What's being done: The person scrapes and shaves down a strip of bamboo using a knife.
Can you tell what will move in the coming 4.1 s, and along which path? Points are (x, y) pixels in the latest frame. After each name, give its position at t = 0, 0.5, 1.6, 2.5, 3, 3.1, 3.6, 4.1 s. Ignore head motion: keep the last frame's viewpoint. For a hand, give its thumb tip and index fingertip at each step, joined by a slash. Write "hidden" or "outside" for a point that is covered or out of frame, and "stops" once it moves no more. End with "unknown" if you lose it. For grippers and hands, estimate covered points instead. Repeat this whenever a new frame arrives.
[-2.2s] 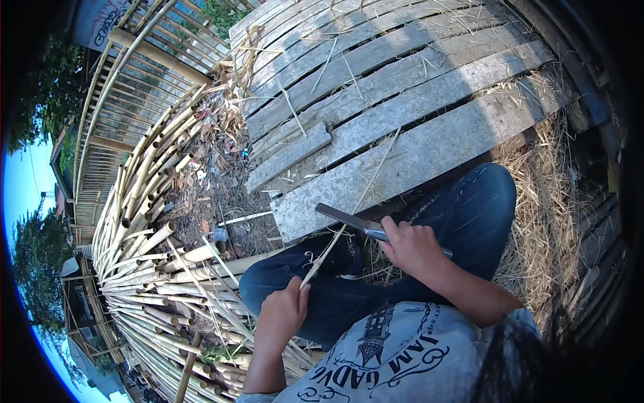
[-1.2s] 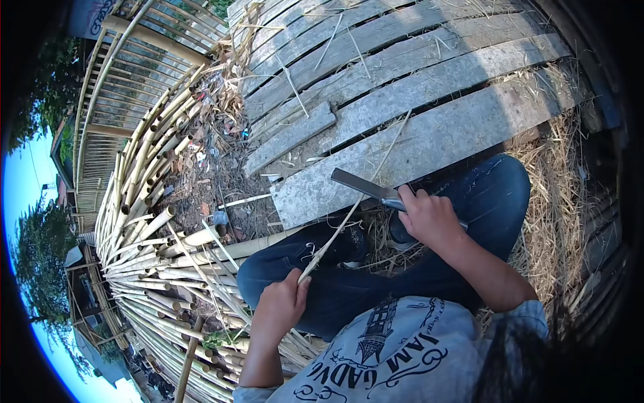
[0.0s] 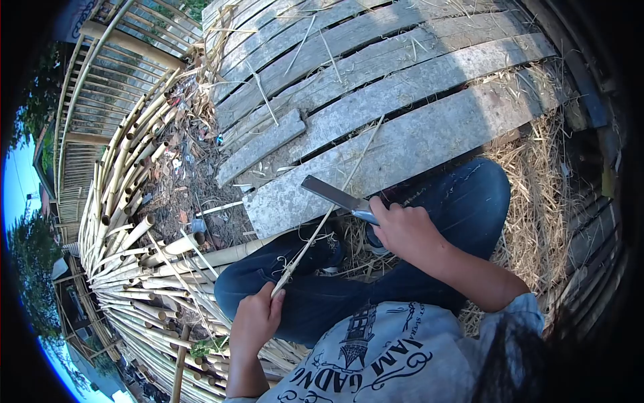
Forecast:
metal-handled knife: (352, 205) (381, 161) (394, 146) (390, 166) (344, 245) (330, 256) (327, 248) (324, 222)
right hand: (380, 220)/(385, 200) (400, 188)/(406, 174) (410, 176)/(415, 162) (417, 183)/(421, 167) (361, 259)/(367, 238) (344, 276)/(350, 254) (343, 257)/(363, 241) (342, 244)/(356, 231)

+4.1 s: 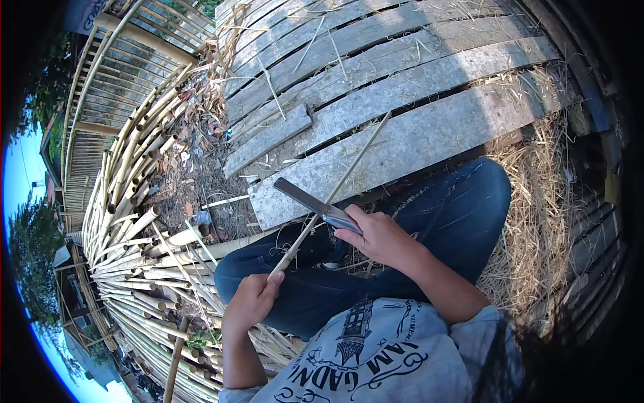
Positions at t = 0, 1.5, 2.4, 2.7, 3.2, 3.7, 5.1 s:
metal-handled knife: (324, 211) (352, 218) (367, 188) (350, 226) (355, 218) (354, 211) (379, 168)
thin bamboo strip: (321, 212) (335, 227) stops
left hand: (281, 273)/(271, 297) (304, 296)/(298, 318) (305, 295)/(303, 309) stops
right hand: (340, 232)/(355, 221) (364, 225)/(397, 225) (372, 210)/(403, 210) (362, 238)/(394, 226) (362, 240)/(393, 232) (363, 226)/(394, 220) (387, 181)/(419, 180)

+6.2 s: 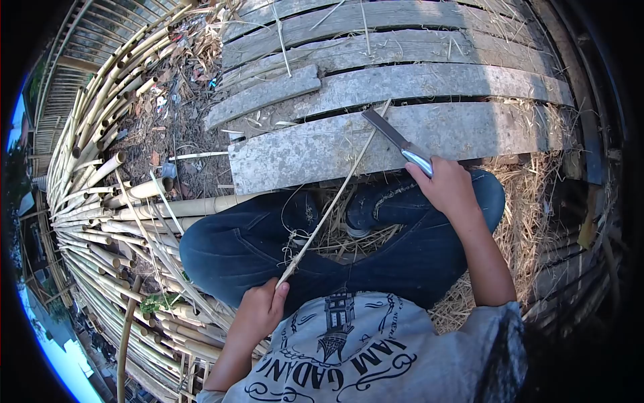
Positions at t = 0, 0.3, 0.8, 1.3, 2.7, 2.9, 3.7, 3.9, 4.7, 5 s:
metal-handled knife: (401, 144) (392, 159) (343, 211) (323, 222) (336, 221) (352, 199) (359, 192) (364, 185) (398, 147) (400, 142)
right hand: (411, 163)/(433, 171) (400, 184)/(418, 183) (352, 231)/(371, 226) (332, 236)/(361, 236) (353, 232)/(386, 224) (354, 223)/(387, 216) (370, 202)/(401, 199) (372, 198)/(403, 197) (397, 169)/(425, 172) (400, 164)/(427, 167)

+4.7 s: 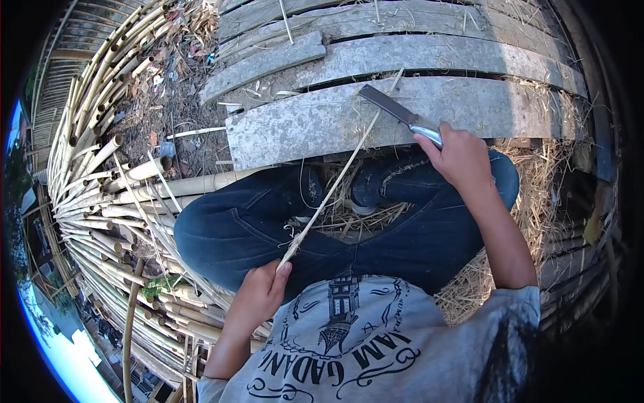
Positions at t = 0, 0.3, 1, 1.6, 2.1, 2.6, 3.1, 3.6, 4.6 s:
metal-handled knife: (411, 120) (413, 114) (392, 145) (407, 128) (403, 126) (416, 109) (430, 96) (412, 104) (413, 108)
thin bamboo strip: (335, 185) (335, 185) (337, 181) (337, 182) (337, 180) (334, 183) (336, 184) (310, 200) (310, 200)
left hand: (287, 263)/(282, 276) (287, 262)/(281, 278) (287, 262)/(280, 277) (287, 262)/(282, 276) (286, 263)/(281, 276) (286, 263)/(281, 276) (289, 265)/(283, 279) (273, 372)/(202, 327) (358, 382)/(329, 393)
right hand: (410, 143)/(439, 148) (413, 138)/(442, 143) (410, 155)/(440, 155) (418, 137)/(443, 150) (418, 133)/(446, 145) (425, 122)/(451, 135) (435, 114)/(457, 130) (419, 122)/(440, 136) (423, 134)/(439, 135)

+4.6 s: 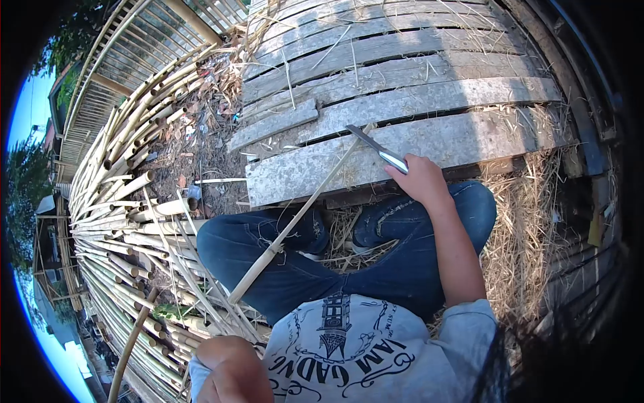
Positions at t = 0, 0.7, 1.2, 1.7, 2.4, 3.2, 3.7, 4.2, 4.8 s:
metal-handled knife: (380, 150) (371, 164) (316, 223) (321, 213) (311, 224) (323, 211) (318, 218) (317, 219) (341, 189)
left hand: (299, 317)/(262, 278) (256, 278)/(250, 280) (264, 280)/(258, 285) stops
right hand: (389, 169)/(407, 170) (373, 193)/(383, 185) (325, 234)/(351, 233) (324, 229)/(354, 228) (322, 228)/(354, 229) (324, 226)/(357, 225) (323, 223)/(355, 222) (326, 224)/(358, 224) (340, 206)/(371, 211)

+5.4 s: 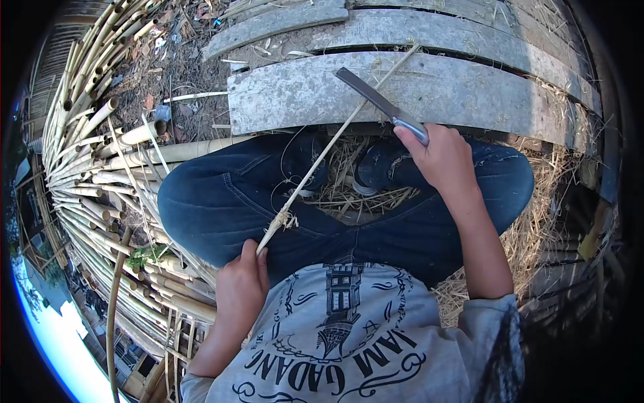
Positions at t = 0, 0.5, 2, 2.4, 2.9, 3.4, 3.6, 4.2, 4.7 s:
metal-handled knife: (393, 114) (363, 143) (409, 100) (418, 93) (402, 103) (418, 98) (436, 84) (381, 142) (416, 102)
thin bamboo strip: (317, 163) (318, 163) (317, 163) (321, 161) (323, 162) (322, 163) (321, 163) (323, 164) (312, 177)
left hand: (262, 251)/(255, 257) (262, 250)/(255, 255) (260, 252)/(255, 255) (260, 254)/(254, 255) (260, 253)/(254, 256) (258, 254)/(251, 256) (259, 250)/(252, 254) (263, 256)/(256, 262) (261, 271)/(249, 271)
right hand: (385, 139)/(417, 154) (366, 166)/(405, 167) (413, 117)/(440, 137) (417, 109)/(448, 131) (415, 111)/(448, 129) (429, 105)/(462, 121) (441, 97)/(471, 117) (385, 169)/(410, 161) (423, 139)/(430, 145)

